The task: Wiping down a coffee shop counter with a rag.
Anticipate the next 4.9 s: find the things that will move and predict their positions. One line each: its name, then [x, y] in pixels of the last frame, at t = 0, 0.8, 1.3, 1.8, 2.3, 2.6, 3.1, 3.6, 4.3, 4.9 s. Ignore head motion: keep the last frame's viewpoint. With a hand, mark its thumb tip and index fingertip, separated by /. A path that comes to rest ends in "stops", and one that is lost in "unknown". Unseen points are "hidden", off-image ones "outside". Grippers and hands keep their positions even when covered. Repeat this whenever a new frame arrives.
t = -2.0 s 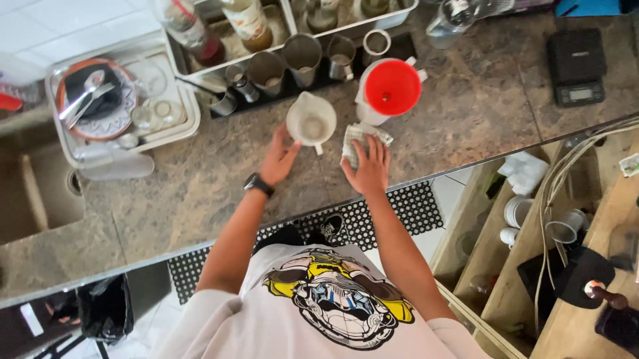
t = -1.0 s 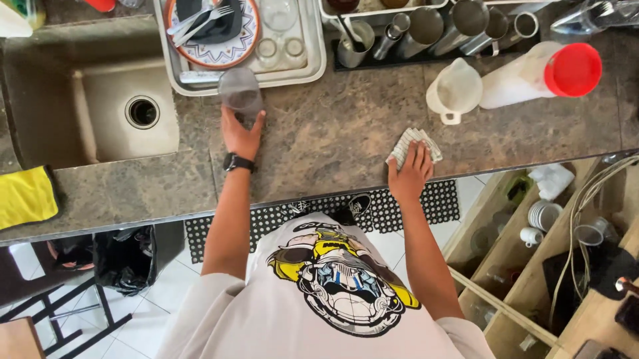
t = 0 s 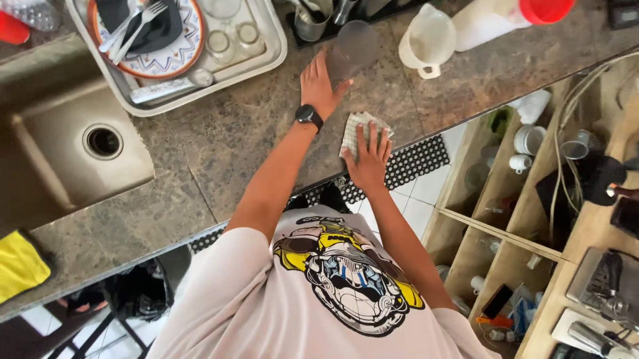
pale striped rag: [365, 137] [239, 133] [268, 133] [298, 121] [261, 121] [267, 164] [309, 135] [242, 115] [233, 112] [188, 139]
left hand: [351, 79]/[324, 50] [259, 148]/[241, 124] [293, 146]/[277, 119] [314, 140]/[309, 110] [284, 131]/[275, 105] [292, 175]/[285, 150] [325, 156]/[327, 128] [272, 119]/[249, 96] [262, 118]/[241, 92] [219, 139]/[193, 119]
right hand: [344, 148]/[360, 125] [352, 124]/[367, 103] stops

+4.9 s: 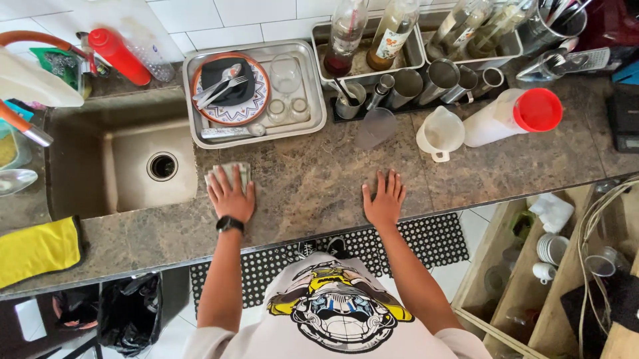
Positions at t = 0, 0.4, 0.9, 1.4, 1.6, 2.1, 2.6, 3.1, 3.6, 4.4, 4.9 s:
pale striped rag: [229, 181] [295, 186] [239, 181] [248, 198] [239, 179] [261, 211] [296, 176] [280, 164] [277, 182] [266, 162] [304, 206]
left hand: [252, 184]/[236, 166] [315, 197]/[309, 174] [263, 182]/[246, 166] [270, 209]/[260, 185] [261, 189]/[250, 166] [280, 224]/[275, 200] [312, 190]/[308, 166] [300, 174]/[291, 151] [294, 195]/[291, 172] [284, 173]/[277, 150] [314, 224]/[318, 201]

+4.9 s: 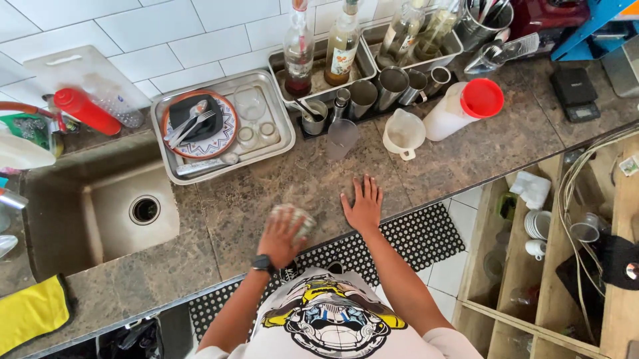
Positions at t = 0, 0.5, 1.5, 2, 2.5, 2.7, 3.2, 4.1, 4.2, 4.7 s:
pale striped rag: [293, 221] [302, 194] [316, 203] [304, 183] [397, 180] [425, 176] [448, 176] [459, 146] [438, 154] [489, 137]
white plastic measuring jug: [404, 134] [404, 134] [404, 134] [404, 134] [404, 134] [404, 134] [404, 134] [411, 121] [416, 120] [389, 118]
left hand: [306, 237]/[305, 215] [316, 207]/[314, 184] [333, 218]/[328, 196] [324, 190]/[313, 172] [360, 185]/[357, 165] [360, 189]/[358, 168] [366, 189]/[365, 169] [414, 144]/[377, 117] [422, 140]/[391, 109] [397, 140]/[370, 111]
right hand: [342, 195]/[354, 180] [344, 194]/[354, 179] [351, 192]/[359, 179] [373, 209]/[374, 195] [385, 194]/[394, 176] [412, 176]/[426, 174] [434, 178]/[440, 164] [442, 152]/[448, 134] [424, 162]/[425, 146] [473, 140]/[479, 126]

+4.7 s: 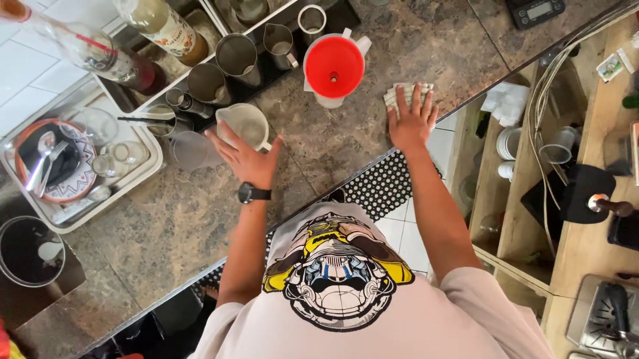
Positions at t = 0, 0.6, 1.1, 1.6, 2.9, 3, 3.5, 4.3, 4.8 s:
pale striped rag: [409, 103] [383, 127] [358, 111] [389, 68] [372, 124] [414, 99] [388, 131] [441, 94] [417, 118]
tall white container with red funnel: [333, 69] [334, 70] [279, 103] [284, 102] stops
left hand: [281, 139]/[222, 121] [346, 97]/[312, 64] [317, 134]/[256, 113] [339, 161]/[326, 135] [328, 160]/[323, 136] [330, 162]/[324, 138] [333, 161]/[327, 138] [333, 165]/[323, 141] [332, 166]/[322, 142]
right hand: [390, 110]/[398, 88] [368, 141]/[369, 118] [341, 130]/[340, 106] [367, 77]/[376, 52] [363, 138]/[349, 117] [395, 111]/[400, 87] [372, 146]/[371, 124] [419, 99]/[434, 78] [400, 128]/[408, 105]

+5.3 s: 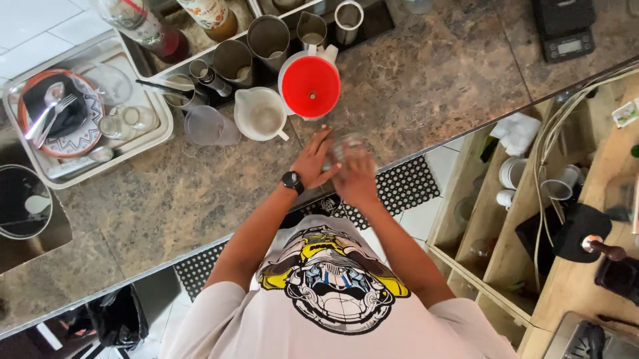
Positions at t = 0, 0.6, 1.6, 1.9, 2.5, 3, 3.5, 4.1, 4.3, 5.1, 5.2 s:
pale striped rag: [347, 154] [311, 158] [369, 152] [282, 176] [286, 177] [389, 152] [369, 148] [335, 171] [367, 144] [295, 169] [270, 188]
left hand: [341, 162]/[333, 138] [275, 184]/[263, 163] [258, 191]/[248, 173] [252, 195]/[241, 173] [252, 200]/[244, 177] [261, 198]/[250, 178] [281, 188]/[271, 168] [281, 190]/[273, 167] [278, 191]/[270, 167] [241, 187]/[233, 172] [239, 189]/[231, 172]
right hand: [331, 177]/[330, 153] [300, 178]/[292, 154] [349, 155]/[363, 137] [271, 189]/[264, 169] [274, 189]/[268, 169] [369, 151]/[382, 132] [356, 156]/[359, 133] [321, 182]/[318, 159] [348, 146]/[359, 127] [279, 179]/[283, 155] [258, 204]/[254, 184]

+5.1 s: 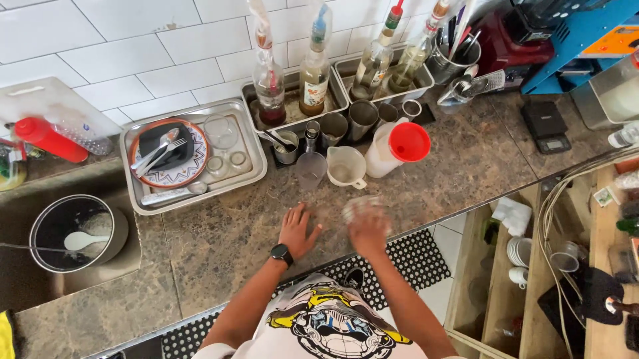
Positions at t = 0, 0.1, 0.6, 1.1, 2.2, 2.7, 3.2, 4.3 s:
pale striped rag: [364, 212] [345, 228] [344, 217] [371, 206] [398, 210] [371, 218] [348, 218] [365, 210]
right hand: [350, 222]/[354, 201] [333, 243]/[329, 224] [332, 234]/[331, 211] [354, 211]/[363, 192] [382, 211]/[392, 196] [358, 228]/[361, 208] [338, 232]/[336, 212] [350, 219]/[356, 200]

